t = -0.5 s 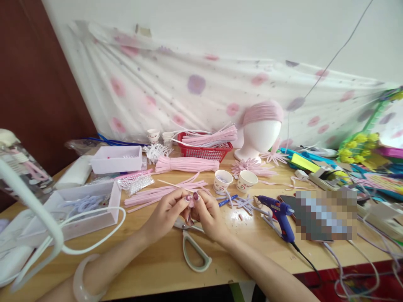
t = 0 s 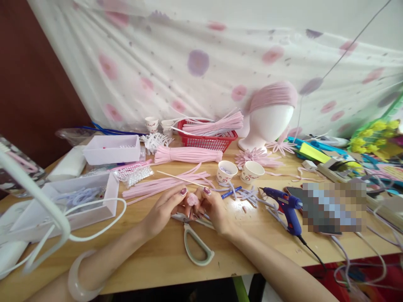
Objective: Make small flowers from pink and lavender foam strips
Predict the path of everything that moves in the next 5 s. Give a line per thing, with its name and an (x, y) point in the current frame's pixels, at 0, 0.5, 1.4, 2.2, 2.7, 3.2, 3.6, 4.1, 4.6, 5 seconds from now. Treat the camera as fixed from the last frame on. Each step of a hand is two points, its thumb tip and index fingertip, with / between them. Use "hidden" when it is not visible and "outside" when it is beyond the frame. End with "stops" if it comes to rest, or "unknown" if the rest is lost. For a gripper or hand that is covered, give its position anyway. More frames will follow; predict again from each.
small pink and lavender flower: (192, 200) (191, 198) (190, 205) (186, 197) (188, 197) (187, 198) (187, 193) (193, 195) (190, 191) (191, 191)
left hand: (187, 189)/(191, 205) (190, 193)/(189, 206) (190, 197)/(185, 210) (189, 189)/(183, 199) (190, 193)/(186, 197) (188, 190)/(184, 201) (186, 188)/(184, 193) (194, 196)/(192, 196) (189, 192)/(188, 192) (188, 191)/(189, 188)
right hand: (204, 188)/(199, 210) (195, 193)/(193, 209) (193, 203)/(199, 218) (191, 199)/(189, 207) (193, 201)/(194, 206) (191, 201)/(190, 204) (197, 188)/(195, 203) (197, 190)/(202, 205) (205, 185)/(199, 198) (194, 194)/(188, 188)

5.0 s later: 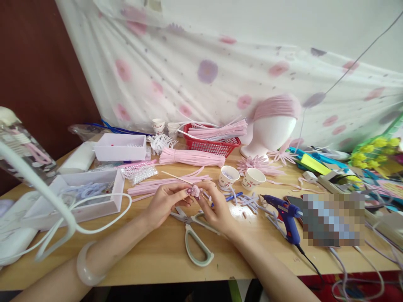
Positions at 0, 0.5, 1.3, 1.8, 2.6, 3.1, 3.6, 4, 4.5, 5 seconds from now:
small pink and lavender flower: (196, 192) (198, 192) (190, 194) (192, 223) (188, 218) (176, 188) (174, 189) (175, 190) (175, 192) (176, 194)
scissors with pale green handles: (194, 230) (194, 230) (194, 230) (194, 230) (194, 230) (193, 225) (213, 221) (211, 208) (188, 206) (190, 208)
left hand: (193, 191)/(194, 190) (186, 186)/(193, 191) (192, 195)/(188, 196) (194, 223)/(193, 228) (192, 218)/(188, 219) (179, 192)/(174, 190) (165, 190)/(173, 189) (168, 191)/(175, 192) (169, 199)/(175, 197) (170, 202)/(177, 201)
right hand: (198, 196)/(192, 189) (200, 192)/(197, 196) (201, 196)/(191, 193) (199, 225)/(199, 226) (192, 221)/(197, 230) (197, 219)/(202, 216) (218, 229)/(219, 228) (207, 228)/(206, 199) (184, 225)/(181, 197) (189, 218)/(185, 213)

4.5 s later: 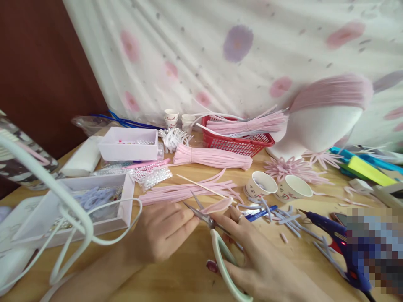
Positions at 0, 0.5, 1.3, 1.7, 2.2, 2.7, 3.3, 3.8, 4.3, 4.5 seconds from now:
small pink and lavender flower: (199, 214) (200, 216) (191, 199) (230, 191) (270, 183) (242, 197) (233, 225) (232, 233) (231, 230) (230, 221)
scissors with pale green handles: (217, 235) (219, 235) (217, 234) (218, 248) (217, 247) (225, 247) stops
left hand: (192, 224)/(200, 221) (193, 227)/(201, 225) (188, 201)/(183, 193) (244, 196)/(229, 187) (291, 192)/(280, 181) (254, 201)/(241, 189) (244, 226)/(239, 231) (245, 235)/(233, 236) (242, 228)/(233, 232) (230, 211)/(227, 222)
right hand: (212, 262)/(205, 215) (217, 249)/(211, 240) (225, 244)/(217, 236) (224, 263)/(220, 250) (226, 263)/(220, 245) (267, 209)/(257, 222) (244, 237)/(244, 242) (241, 239)/(245, 251) (242, 235)/(240, 251) (240, 226)/(244, 244)

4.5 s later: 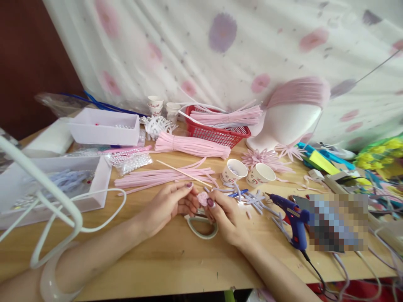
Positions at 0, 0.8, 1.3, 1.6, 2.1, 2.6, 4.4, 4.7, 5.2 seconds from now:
small pink and lavender flower: (203, 200) (200, 195) (231, 162) (234, 170) stops
thin wooden stick: (184, 173) (184, 173) (184, 173) (184, 173) (184, 173) (184, 173) (179, 165) (176, 164) (172, 168)
left hand: (199, 187)/(198, 199) (200, 199)/(198, 209) (235, 164)/(233, 172) (227, 164)/(226, 167) (216, 194)/(211, 195) (209, 193)/(201, 196) (171, 167)/(174, 171) (178, 169)/(180, 172) (166, 169)/(171, 168)
right hand: (209, 201)/(211, 216) (206, 199)/(206, 217) (200, 213)/(188, 214) (208, 193)/(204, 202) (212, 191)/(209, 206) (211, 190)/(204, 205) (209, 205)/(213, 223) (214, 203)/(208, 207) (207, 195)/(198, 192)

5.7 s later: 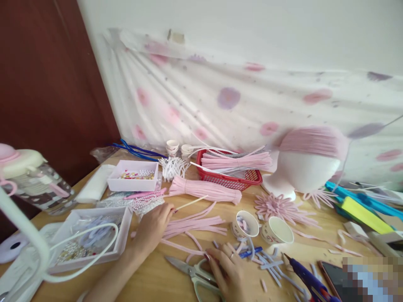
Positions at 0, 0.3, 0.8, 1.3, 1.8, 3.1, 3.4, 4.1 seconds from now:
thin wooden stick: (181, 207) (191, 257) (191, 264) (186, 273) (190, 279) hidden hidden hidden
single pink fuzzy strip: (183, 247) (200, 250) (176, 270) (193, 297) (195, 294) hidden (185, 196) (181, 197)
left hand: (172, 212)/(176, 216) (190, 250)/(194, 258) (191, 251)/(186, 272) (195, 256)/(190, 281) (190, 299)/(188, 294) unknown
right hand: (213, 256)/(207, 255) (218, 254)/(212, 252) (205, 270)/(209, 271) (205, 295)/(208, 292) outside/(206, 292) unknown

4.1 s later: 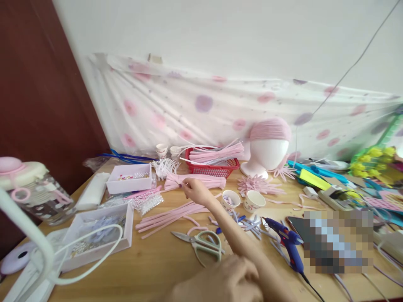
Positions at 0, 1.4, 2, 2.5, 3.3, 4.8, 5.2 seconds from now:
thin wooden stick: hidden (212, 184) (211, 170) (198, 160) (200, 155) (208, 169) (210, 161)
single pink fuzzy strip: (176, 186) (192, 194) (196, 179) (190, 172) (190, 168) (191, 172) (202, 168)
left hand: (250, 290)/(257, 272) (197, 185)/(195, 185) (198, 178)/(199, 178) (185, 166)/(192, 163) (184, 162)/(192, 158) (185, 172)/(193, 170) (190, 167)/(199, 164)
right hand: (183, 186)/(183, 192) (197, 174)/(198, 182) (199, 163)/(201, 172) (197, 182)/(203, 190) (190, 183)/(201, 192) (215, 169)/(218, 178) (197, 176)/(197, 186)

